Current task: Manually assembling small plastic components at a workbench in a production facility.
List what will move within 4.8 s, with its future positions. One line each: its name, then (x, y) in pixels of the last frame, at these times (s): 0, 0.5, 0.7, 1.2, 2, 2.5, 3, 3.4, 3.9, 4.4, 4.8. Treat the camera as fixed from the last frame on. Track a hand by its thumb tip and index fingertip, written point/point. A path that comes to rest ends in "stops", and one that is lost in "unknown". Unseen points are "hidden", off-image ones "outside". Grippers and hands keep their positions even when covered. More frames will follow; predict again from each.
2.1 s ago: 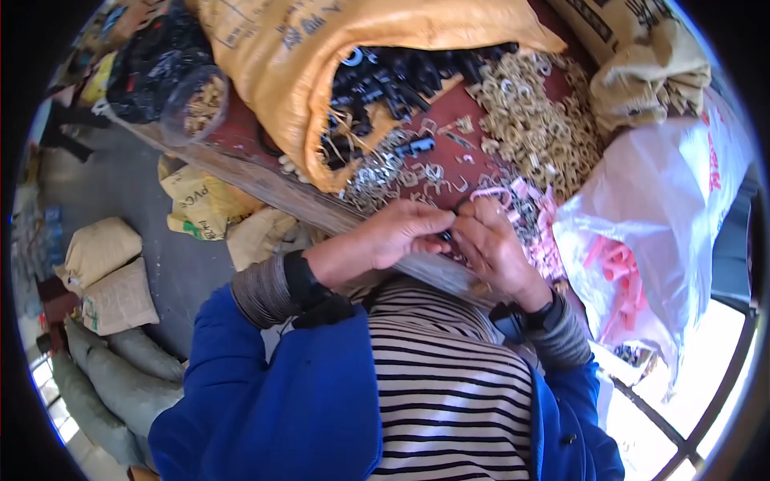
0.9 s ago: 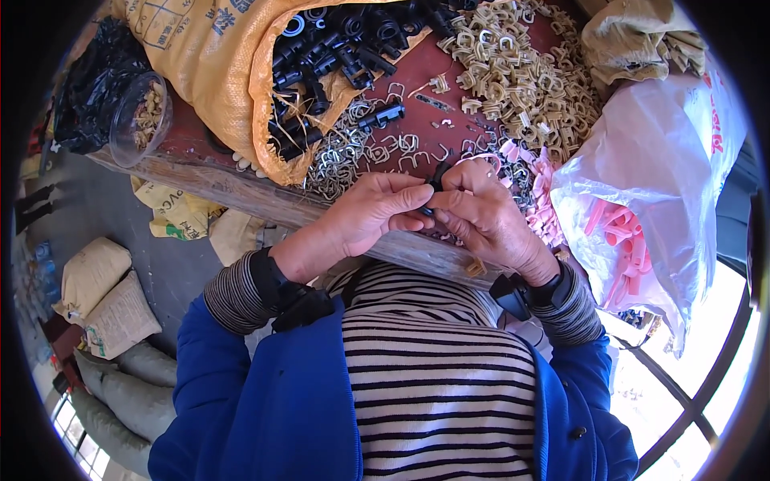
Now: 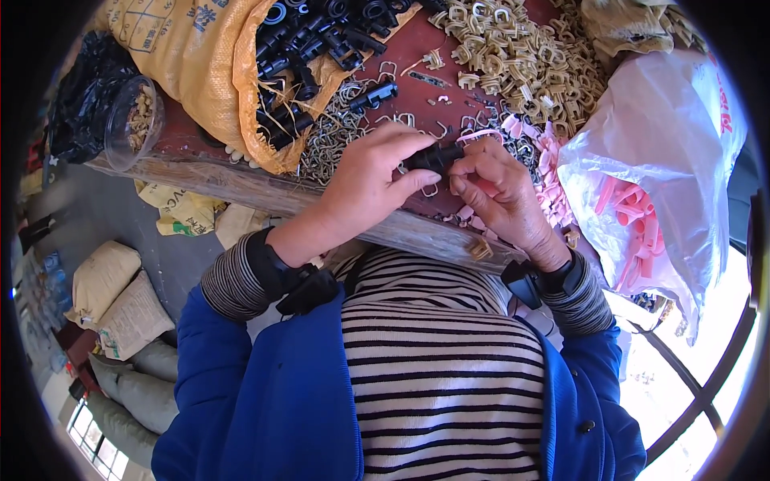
black plastic cylindrical core: (433, 158) (424, 150) (380, 134) (181, 162) (178, 130) (177, 133) (188, 130) stops
left hand: (430, 177)/(434, 140) (413, 168)/(418, 127) (380, 158)/(380, 124) (171, 170)/(187, 145) (182, 136)/(177, 125) (178, 143)/(168, 132) (256, 174)/(251, 154) (324, 188)/(323, 166) (423, 193)/(421, 181) (446, 159)/(440, 152) (406, 106)/(392, 82)
right hand: (458, 185)/(459, 174) (469, 209)/(467, 189) (529, 375)/(479, 326) (586, 462)/(552, 452) (453, 216)/(453, 196) (424, 174)/(423, 166) (428, 173)/(418, 161) (426, 162)/(416, 151) (431, 185)/(419, 192) (460, 162)/(438, 161) (501, 155)/(491, 154)

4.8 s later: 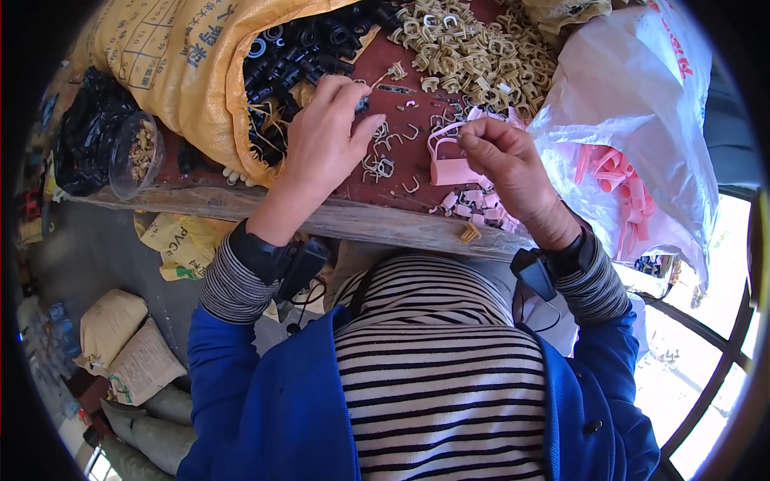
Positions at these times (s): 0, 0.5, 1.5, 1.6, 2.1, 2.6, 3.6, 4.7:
black plastic cylindrical core: (359, 103) (377, 98) (450, 157) (458, 165) (329, 253) (305, 202) (411, 223) (382, 194)
beige U-shaped plastic clip: (470, 233) (470, 233) (470, 233) (470, 233) (470, 233) (470, 233) hidden (511, 180)
left hand: (376, 113)/(361, 94) (381, 108)/(382, 87) (455, 178)/(466, 162) (457, 174)/(473, 161) (329, 262)/(338, 228) (292, 227)/(283, 201) (396, 235)/(414, 223) (358, 203)/(379, 194)
right hand: (466, 138)/(458, 140) (488, 157)/(481, 160) (483, 190)/(484, 187) (480, 189)/(483, 186) (492, 191)/(495, 188) (482, 198)/(484, 201) (424, 244)/(420, 234) (481, 177)/(486, 192)

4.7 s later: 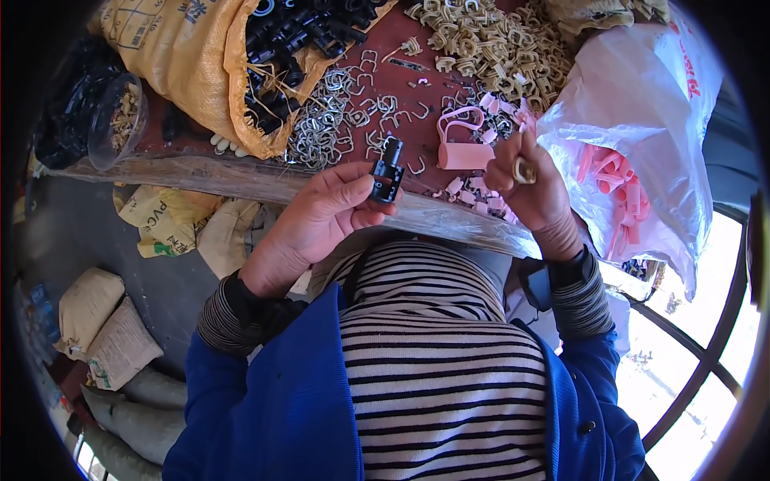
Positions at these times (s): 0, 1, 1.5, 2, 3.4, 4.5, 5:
black plastic cylindrical core: (387, 171) (358, 157) (396, 180) (408, 163) (427, 184) (436, 173) (432, 175)
beige U-shaped plastic clip: (525, 171) (480, 190) (452, 202) hidden hidden (467, 198) (467, 191)
left hand: (364, 179)/(386, 170) (332, 166)/(358, 157) (367, 182)/(400, 169) (383, 166)/(409, 160) (404, 191)/(418, 185) (422, 178)/(440, 171) (412, 179)/(436, 172)
right hand: (494, 164)/(496, 180) (401, 135)/(406, 133) (415, 169)/(401, 176) (430, 183)/(429, 174) (435, 214)/(435, 204) (465, 170)/(451, 159) (453, 159)/(436, 172)

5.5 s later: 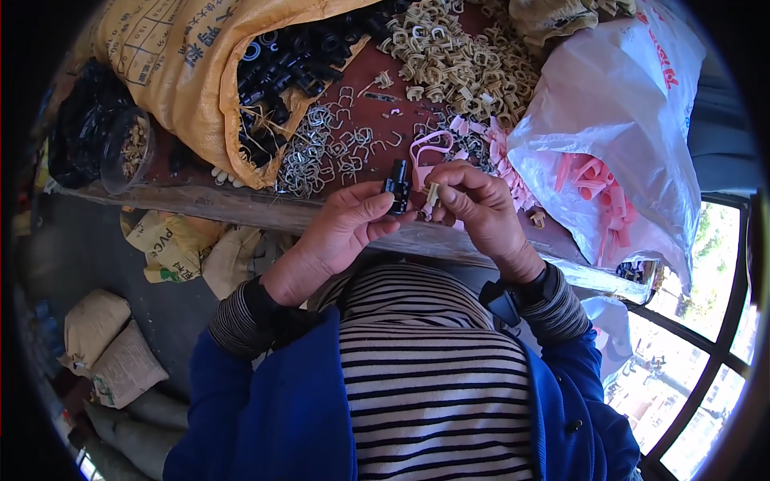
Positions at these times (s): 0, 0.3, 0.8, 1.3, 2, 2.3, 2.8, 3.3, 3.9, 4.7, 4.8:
black plastic cylindrical core: (398, 188) (407, 192) (406, 199) (372, 190) (355, 186) (369, 200) (377, 184) (420, 195) (409, 198) (391, 185) (391, 186)
pink plastic tube with loop strap: (430, 176) (430, 176) (430, 176) (430, 176) (430, 176) (430, 176) (430, 176) (430, 176) (430, 176) (535, 156) (535, 157)
beige U-shaped plastic clip: (431, 200) (411, 212) (407, 200) (374, 196) (354, 196) (368, 211) (377, 195) (417, 206) (402, 206) (382, 192) (383, 193)
left hand: (385, 195)/(401, 188) (392, 204)/(407, 197) (391, 201)/(404, 199) (363, 188)/(382, 191) (346, 191)/(365, 186) (360, 205)/(376, 195) (376, 196)/(379, 172) (409, 201)/(421, 190) (395, 200)/(412, 203) (374, 187)/(385, 182) (374, 187)/(386, 182)
right hand: (443, 193)/(429, 185) (422, 208)/(414, 197) (417, 191)/(414, 194) (411, 181)/(412, 168) (453, 208)/(449, 198) (444, 210)/(438, 202) (429, 210)/(428, 200) (426, 223)/(427, 200) (426, 222)/(430, 192) (551, 146)/(525, 122) (559, 143)/(528, 122)

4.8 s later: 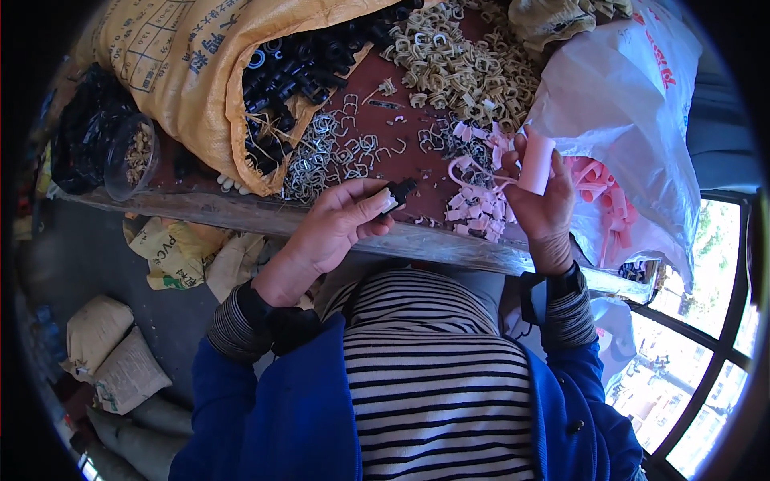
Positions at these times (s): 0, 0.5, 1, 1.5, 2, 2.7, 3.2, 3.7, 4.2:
black plastic cylindrical core: (396, 195) (412, 220) (430, 217) (434, 193) (438, 165) (354, 109) (418, 152) (419, 184) (424, 186)
pink plastic tube with loop strap: (535, 164) (445, 226) (448, 224) (456, 207) (464, 188) (523, 220) (474, 195) (426, 204) (470, 199)
beige U-shaped plastic clip: (387, 202) (410, 221) (429, 211) (436, 190) (444, 165) (344, 108) (409, 151) (419, 167) (429, 185)
small pink plastic button: hidden hidden hidden hidden (448, 172) (350, 114) (412, 150) (428, 169) (429, 185)
left hand: (379, 196)/(391, 191) (412, 219)/(420, 210) (430, 210)/(433, 209) (459, 214)/(460, 188) (448, 167)/(443, 157) (335, 103)/(344, 91) (400, 143)/(410, 147) (418, 160)/(434, 168) (412, 172)/(424, 171)
right hand: (558, 148)/(528, 128) (442, 213)/(431, 206) (440, 213)/(431, 189) (452, 318)/(433, 197) (454, 201)/(457, 140) (510, 254)/(499, 198) (464, 231)/(459, 178) (430, 234)/(425, 190) (459, 223)/(466, 183)

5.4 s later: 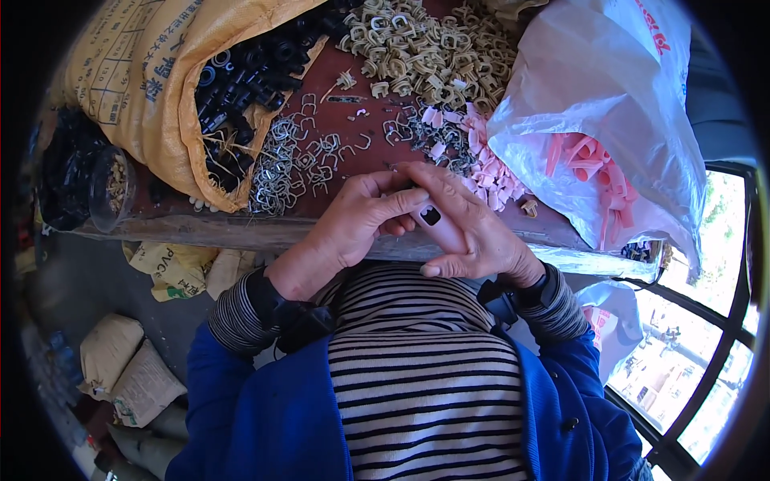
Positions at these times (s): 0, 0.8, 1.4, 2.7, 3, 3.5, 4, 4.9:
black plastic cylindrical core: (426, 212) (428, 190) (430, 174) (633, 292) hidden hidden hidden hidden
pink plastic tube with loop strap: (440, 227) (439, 211) (438, 200) (621, 298) hidden hidden hidden hidden
beige U-shaped plastic clip: (529, 207) (529, 207) (529, 207) (529, 207) (529, 207) (529, 207) (530, 204) (505, 186)
left hand: (420, 191)/(425, 186) (411, 210)/(429, 196) (425, 188)/(430, 158) (434, 207)/(438, 190) (321, 188)/(329, 168) (194, 200)/(185, 192) (201, 208)/(190, 204) (199, 203)/(192, 199)
right hand: (425, 275)/(414, 173) (410, 248)/(421, 167) (433, 243)/(455, 174) (630, 314)/(628, 279) (624, 336)/(602, 335) (609, 278)/(610, 273) (540, 212)/(546, 202) (507, 192)/(510, 186)

